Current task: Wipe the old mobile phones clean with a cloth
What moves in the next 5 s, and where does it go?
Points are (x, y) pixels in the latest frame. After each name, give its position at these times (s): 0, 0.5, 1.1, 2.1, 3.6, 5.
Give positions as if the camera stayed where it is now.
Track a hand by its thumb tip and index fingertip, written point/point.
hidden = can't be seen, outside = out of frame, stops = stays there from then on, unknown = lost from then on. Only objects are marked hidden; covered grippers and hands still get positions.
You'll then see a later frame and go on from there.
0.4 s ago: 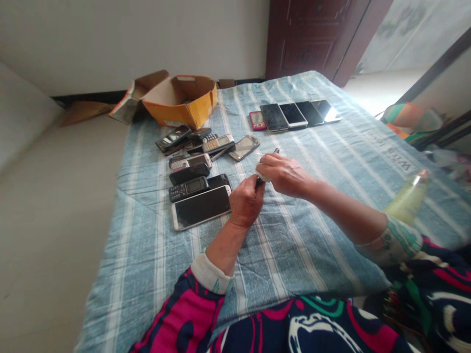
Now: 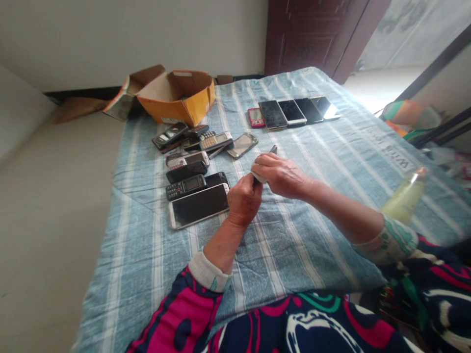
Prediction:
small white cloth: (258, 176) (264, 164) (261, 174) (271, 159) (264, 158) (259, 164)
left hand: (258, 181)/(257, 182) (260, 183)/(258, 180) (259, 185)/(256, 184) (255, 177)/(250, 165) (262, 166)/(257, 164) (256, 174)/(256, 175)
right hand: (263, 173)/(257, 180) (271, 162)/(265, 170) (265, 170)/(261, 178) (275, 161)/(260, 158) (269, 157)/(254, 151) (266, 163)/(249, 156)

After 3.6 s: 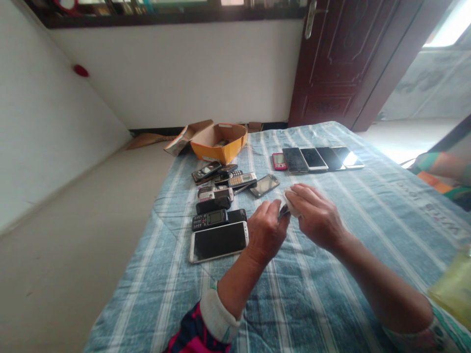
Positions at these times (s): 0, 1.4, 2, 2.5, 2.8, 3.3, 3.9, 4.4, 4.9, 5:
small white cloth: (290, 204) (285, 209) (295, 199) (288, 201) (288, 200) (298, 190) (296, 192) (288, 195) stops
left hand: (287, 209)/(281, 206) (279, 214)/(279, 216) (279, 211)/(274, 213) (271, 215)/(270, 209) (271, 215)/(272, 212) (271, 213)/(272, 210) stops
right hand: (295, 204)/(280, 196) (291, 209)/(276, 201) (301, 197)/(287, 192) (294, 199)/(282, 198) (290, 198)/(283, 200) (304, 192)/(290, 186) (300, 190)/(289, 188) (291, 194)/(283, 193) (296, 192)/(285, 192) (297, 193)/(286, 193)

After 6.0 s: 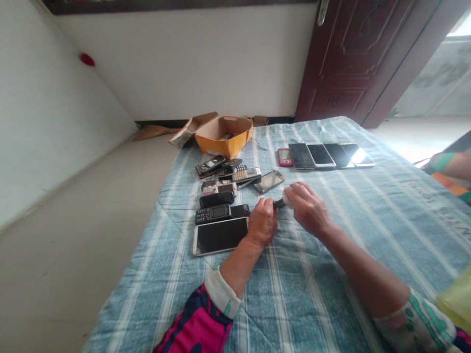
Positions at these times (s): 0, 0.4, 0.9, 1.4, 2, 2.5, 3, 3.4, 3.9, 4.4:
slim black mobile phone: (278, 204) (281, 202) (285, 197) (284, 201) (286, 199) (288, 196) (294, 197) (297, 196) stops
small white cloth: (286, 198) (294, 194) (299, 193) (291, 200) (291, 193) (301, 191) (303, 193) (304, 192) (313, 183) (308, 186)
left hand: (274, 208)/(275, 207) (275, 210)/(276, 205) (280, 205)/(278, 193) (285, 204)/(282, 198) (285, 204)/(282, 194) (282, 204)/(279, 193) (289, 204)/(287, 193) (292, 204)/(291, 193) (298, 201)/(296, 195) (300, 199)/(294, 195)
right hand: (291, 197)/(282, 194) (299, 192)/(288, 189) (306, 196)/(292, 186) (298, 199)/(283, 190) (302, 196)/(284, 186) (308, 197)/(293, 189) (305, 196)/(296, 196) (306, 196)/(297, 198) (316, 186)/(304, 182) (315, 188)/(300, 185)

